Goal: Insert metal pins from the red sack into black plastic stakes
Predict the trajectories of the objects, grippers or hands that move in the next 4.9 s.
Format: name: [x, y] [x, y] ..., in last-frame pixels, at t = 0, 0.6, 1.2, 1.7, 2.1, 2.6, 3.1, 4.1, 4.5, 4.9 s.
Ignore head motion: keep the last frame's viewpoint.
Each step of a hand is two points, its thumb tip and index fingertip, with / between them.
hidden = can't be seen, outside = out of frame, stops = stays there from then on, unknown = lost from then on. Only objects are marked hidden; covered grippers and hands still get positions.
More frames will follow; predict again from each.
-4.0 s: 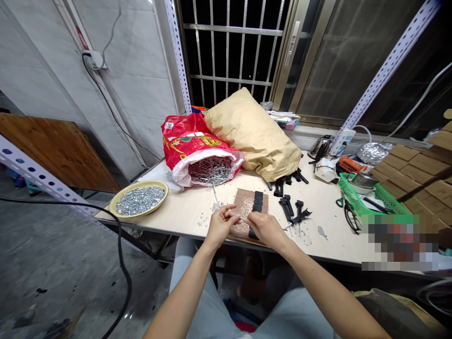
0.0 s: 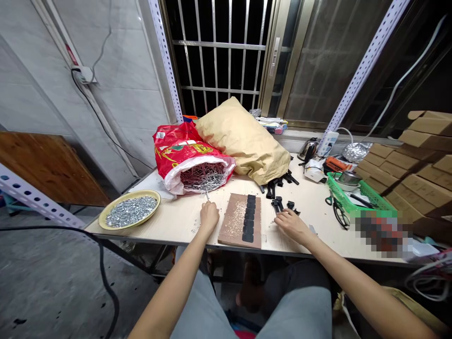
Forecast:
black plastic stake with metal pin: [292, 216] [262, 222] [249, 221] [252, 223] [252, 224] [253, 225] [270, 214] [267, 232] [265, 224] [268, 224]
left hand: [216, 209]/[218, 210] [216, 207]/[216, 208] [224, 211]/[219, 209] [229, 212]/[223, 208] [231, 212]/[225, 207] [233, 213]/[226, 205] [234, 214]/[230, 209] [226, 215]/[225, 214] [224, 213]/[223, 213] [206, 207]/[205, 207]
right hand: [282, 221]/[277, 224] [245, 217]/[242, 217] [234, 216]/[236, 220] [237, 218]/[239, 222] [238, 218]/[240, 222] [237, 218]/[240, 223] [254, 212]/[256, 216] [253, 225]/[255, 226] stops

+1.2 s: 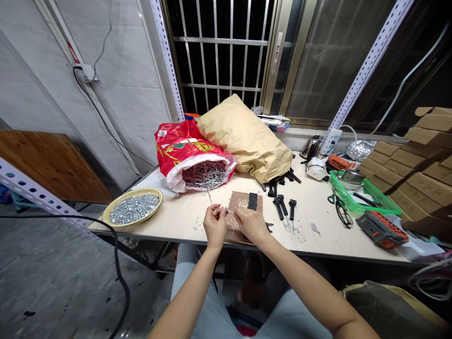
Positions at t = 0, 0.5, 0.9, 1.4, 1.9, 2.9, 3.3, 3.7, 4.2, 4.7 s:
black plastic stake with metal pin: [251, 219] [254, 221] [254, 222] [255, 223] [271, 212] [269, 229] [267, 221] [270, 221] [357, 300] hidden
left hand: [226, 209]/[221, 207] [230, 210]/[224, 206] [233, 210]/[227, 206] [234, 211]/[228, 203] [235, 212]/[232, 207] [228, 213]/[227, 212] [226, 211]/[225, 211] [208, 205]/[207, 205] [216, 206]/[219, 207] [220, 202]/[222, 201]
right hand: [235, 214]/[237, 218] [238, 216]/[241, 220] [240, 216]/[242, 220] [239, 216]/[242, 221] [256, 211]/[258, 214] [254, 223]/[257, 224] [254, 222]/[256, 224] [253, 223]/[256, 226] [345, 296]/[359, 308] [314, 234]/[307, 231]

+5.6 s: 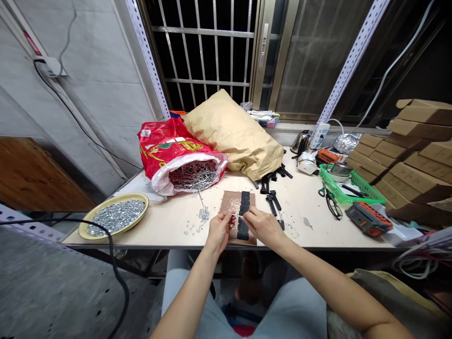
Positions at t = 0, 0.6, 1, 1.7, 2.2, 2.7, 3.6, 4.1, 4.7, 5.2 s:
black plastic stake with metal pin: [267, 222] [261, 226] [265, 230] [264, 230] [265, 230] [269, 213] [266, 213] hidden hidden hidden
left hand: [233, 213]/[234, 214] [235, 215]/[237, 217] [238, 218]/[239, 221] [241, 220]/[241, 222] [238, 220]/[240, 221] [231, 218]/[232, 212] [215, 214]/[218, 214] [195, 208]/[196, 208] [203, 207]/[206, 205] [220, 206]/[216, 204]
right hand: [245, 219]/[248, 222] [242, 219]/[245, 223] [250, 228]/[248, 228] [249, 226]/[251, 230] [251, 227]/[250, 229] [254, 213]/[256, 215] [249, 219]/[252, 221] unknown

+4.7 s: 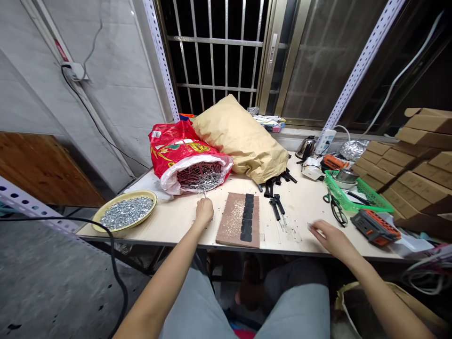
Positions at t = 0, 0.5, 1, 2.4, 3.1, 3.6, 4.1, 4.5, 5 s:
black plastic stake with metal pin: [280, 204] [282, 202] [269, 221] [273, 223] [273, 212] [266, 225] [300, 243] hidden hidden
left hand: [208, 207]/[211, 205] [225, 206]/[221, 204] [237, 214]/[230, 210] [243, 222]/[246, 221] [244, 223]/[243, 212] [230, 219]/[230, 213] [225, 217]/[225, 214] [210, 207]/[209, 208] [201, 204]/[201, 203]
right hand: [314, 233]/[311, 235] [281, 211]/[273, 215] [252, 220]/[252, 223] [253, 225]/[256, 225] [257, 212]/[258, 215] [248, 223]/[252, 226] [288, 241]/[296, 249] unknown

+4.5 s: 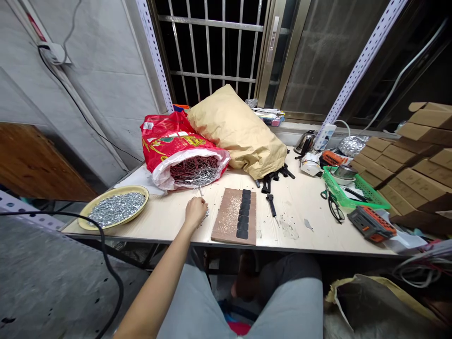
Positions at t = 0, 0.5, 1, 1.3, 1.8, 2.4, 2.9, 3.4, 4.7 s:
black plastic stake with metal pin: [272, 205] [272, 203] [279, 217] [266, 218] [256, 229] [256, 231] [255, 228] [253, 227] [267, 208]
left hand: [205, 204]/[204, 204] [195, 201]/[195, 199] [208, 210]/[209, 211] [201, 206]/[204, 205] [208, 193]/[210, 193] [208, 196]/[209, 196] [222, 200]/[220, 200] [229, 213]/[221, 209] [230, 215]/[221, 201]

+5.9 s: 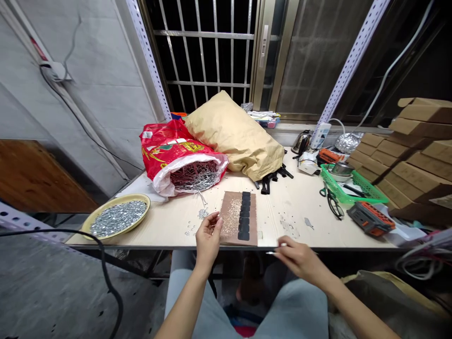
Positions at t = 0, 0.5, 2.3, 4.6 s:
bunch of black plastic stakes: [273, 177] [273, 177] [266, 178] [271, 201]
left hand: [221, 220]/[218, 214] [229, 210]/[227, 207] unknown
right hand: [282, 256]/[280, 260] [369, 274]/[365, 268] [265, 164]/[266, 161] unknown

